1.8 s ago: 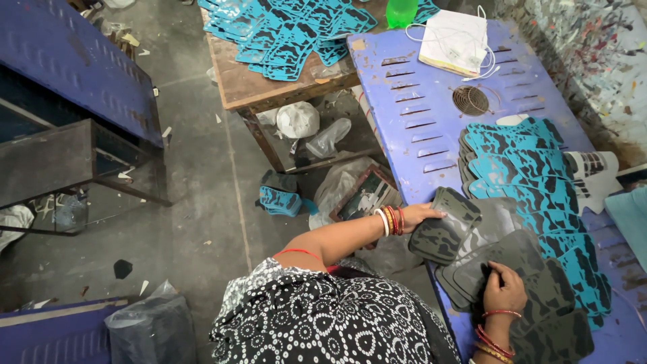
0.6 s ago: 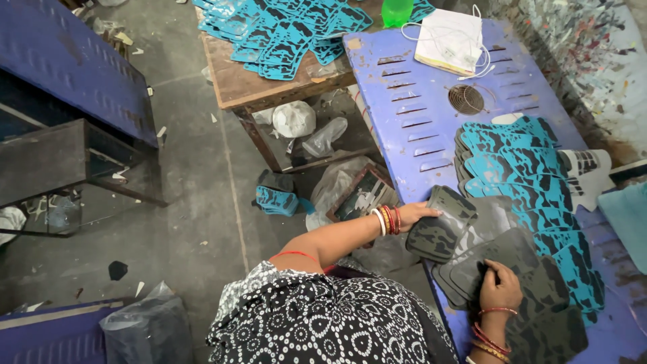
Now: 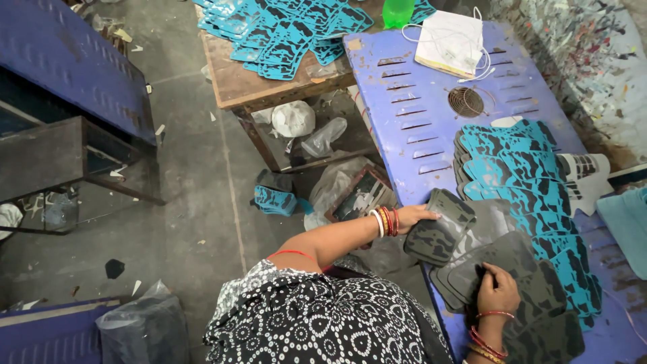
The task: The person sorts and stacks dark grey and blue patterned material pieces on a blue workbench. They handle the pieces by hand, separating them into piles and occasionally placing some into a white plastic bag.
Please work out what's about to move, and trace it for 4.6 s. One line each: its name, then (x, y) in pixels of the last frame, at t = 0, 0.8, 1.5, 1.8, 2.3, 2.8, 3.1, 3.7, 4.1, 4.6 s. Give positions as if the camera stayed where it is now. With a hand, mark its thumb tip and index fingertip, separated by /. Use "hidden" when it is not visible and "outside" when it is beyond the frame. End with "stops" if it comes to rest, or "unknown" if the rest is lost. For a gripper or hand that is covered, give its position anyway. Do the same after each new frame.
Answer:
stack of dark grey camouflage pieces: (439, 227) (438, 227) (439, 227) (440, 226) (441, 225) (442, 223) (439, 207) (417, 203) (439, 221) (444, 229)
left hand: (437, 215)/(444, 213) (438, 215)/(445, 213) (437, 215)/(444, 212) (438, 214)/(445, 213) (438, 213)/(446, 211) (439, 210)/(445, 209) (431, 204)/(442, 212) (418, 199)/(420, 191) (437, 223)/(440, 211) (444, 232)/(440, 223)
right hand: (490, 272)/(486, 266) (489, 271)/(485, 266) (490, 270)/(486, 266) (491, 270)/(487, 265) (492, 268)/(488, 264) (494, 266)/(491, 258) (488, 269)/(484, 264) (481, 263)/(493, 261) (473, 270)/(478, 275) (457, 259)/(462, 252)

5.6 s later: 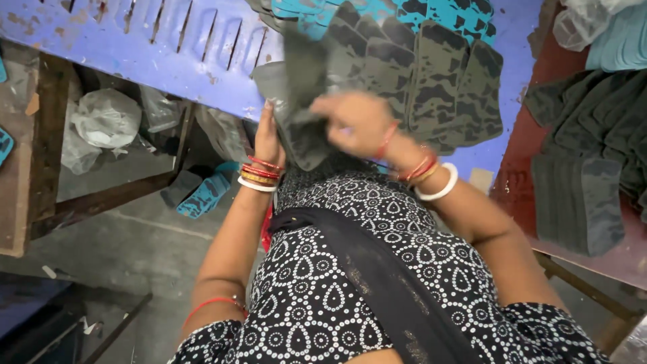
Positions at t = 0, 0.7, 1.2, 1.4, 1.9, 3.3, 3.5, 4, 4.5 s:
stack of dark grey camouflage pieces: (291, 116) (302, 113) (288, 112) (289, 112) (332, 114) (326, 108) (329, 106) (330, 107) (293, 100)
left hand: (273, 108)/(287, 98) (298, 111)/(301, 97) (289, 117)/(283, 102) (293, 117)/(285, 100) (330, 123)/(327, 104) (323, 115)/(314, 99) (325, 113)/(317, 98) (328, 115)/(319, 98) (294, 109)/(277, 91)
right hand: (333, 124)/(319, 107) (463, 70)/(462, 74) (387, 113)/(406, 92) (392, 105)/(411, 90) (407, 100)/(420, 91) (443, 90)/(446, 87) (407, 95)/(422, 95) (479, 84)/(489, 79) (385, 108)/(409, 107)

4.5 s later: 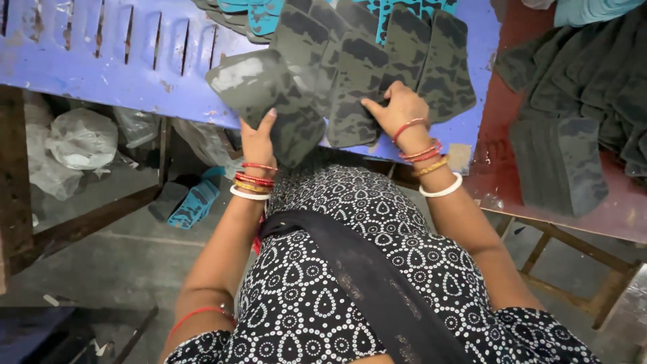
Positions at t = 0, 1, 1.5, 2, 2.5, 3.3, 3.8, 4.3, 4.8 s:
stack of dark grey camouflage pieces: (273, 103) (321, 122) (288, 107) (278, 113) (307, 122) (325, 108) (340, 111) (327, 109) (331, 110)
left hand: (274, 112)/(256, 96) (313, 120)/(321, 112) (293, 116)/(289, 108) (281, 117)/(278, 106) (311, 129)/(312, 118) (323, 117)/(324, 105) (341, 123)/(343, 110) (327, 118)/(323, 105) (332, 116)/(326, 104)
right hand: (366, 103)/(390, 99) (414, 61)/(413, 62) (332, 153)/(326, 143) (401, 91)/(405, 93) (356, 135)/(354, 129) (354, 134)/(364, 105) (496, 79)/(501, 66) (413, 94)/(416, 88) (418, 93)/(417, 86)

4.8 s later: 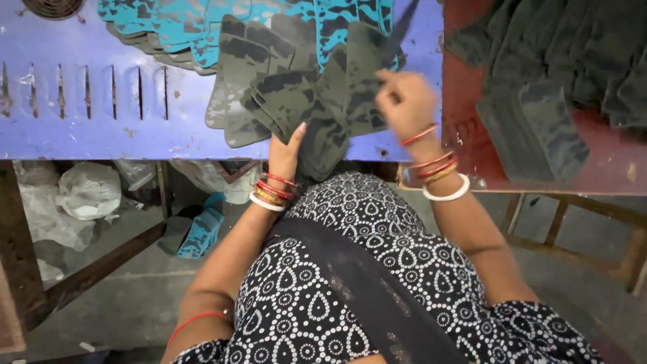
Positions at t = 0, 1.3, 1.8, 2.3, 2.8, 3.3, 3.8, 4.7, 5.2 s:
stack of dark grey camouflage pieces: (301, 121) (304, 119) (270, 121) (335, 115) (366, 116) (373, 133) (382, 117) (545, 123) (566, 144)
small stack of dark grey camouflage pieces: (248, 69) (248, 69) (248, 69) (248, 69) (248, 69) (248, 69) (248, 69) (248, 69) (280, 75)
dark grey camouflage piece: (334, 81) (355, 81) (388, 70) hidden hidden hidden hidden hidden hidden
left hand: (303, 128)/(295, 116) (307, 128)/(302, 112) (264, 119)/(270, 108) (332, 124)/(331, 104) (362, 141)/(341, 79) (351, 145)/(317, 91) (345, 126)/(342, 98) (515, 87)/(521, 43) (314, 80)/(302, 63)
right hand: (381, 92)/(379, 86) (335, 117)/(340, 98) (405, 66)/(417, 35) (356, 123)/(360, 101) (395, 133)/(392, 110) (398, 145)/(431, 95) (413, 137)/(425, 114) (562, 160)/(588, 144) (424, 133)/(424, 126)

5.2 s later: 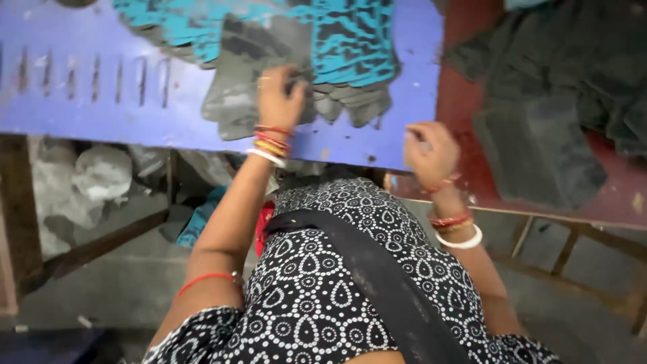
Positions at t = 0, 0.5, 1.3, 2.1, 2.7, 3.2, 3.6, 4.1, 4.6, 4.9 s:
small stack of dark grey camouflage pieces: (258, 76) (263, 88) (218, 138) (247, 126) (294, 135) (329, 121) (556, 131) (532, 135) (499, 154) (499, 154)
left hand: (302, 83)/(291, 66) (261, 98)/(232, 79) (237, 149)/(232, 123) (259, 128)/(258, 107) (297, 134)/(293, 105) (303, 119)/(301, 98) (414, 118)/(429, 75) (330, 143)/(333, 128) (287, 127)/(286, 114) (201, 91)/(197, 83)
right hand: (410, 135)/(409, 128) (305, 131)/(295, 110) (298, 138)/(274, 135) (301, 107)/(306, 99) (369, 130)/(367, 107) (386, 129)/(388, 115) (566, 167)/(600, 150) (572, 166)/(608, 165) (346, 91)/(345, 80) (326, 111)/(309, 77)

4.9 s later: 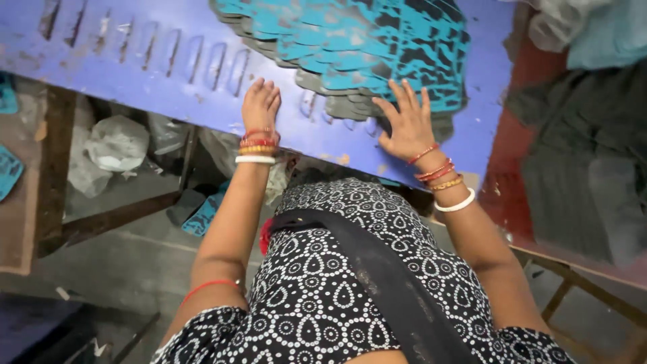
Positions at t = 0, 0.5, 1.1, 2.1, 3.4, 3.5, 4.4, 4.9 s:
pile of blue patterned pieces: (349, 38) (361, 47) (341, 53) (365, 127) (370, 113) stops
blue patterned piece: hidden hidden hidden (322, 116) (313, 109) (345, 91) (316, 108) (321, 110)
blue patterned piece: hidden hidden hidden hidden hidden hidden (360, 69) (413, 55)
left hand: (267, 88)/(264, 80) (292, 49)/(293, 57) (287, 71)/(284, 72) (274, 140)/(272, 132) (303, 153)/(294, 129) (304, 153)/(294, 130) (306, 140)/(299, 113) (309, 143)/(307, 114)
right hand: (384, 133)/(376, 99) (382, 129)/(382, 85) (400, 119)/(385, 94) (298, 134)/(292, 108) (330, 145)/(316, 124) (357, 112)/(369, 82) (378, 107)/(378, 110) (442, 59)/(451, 43)

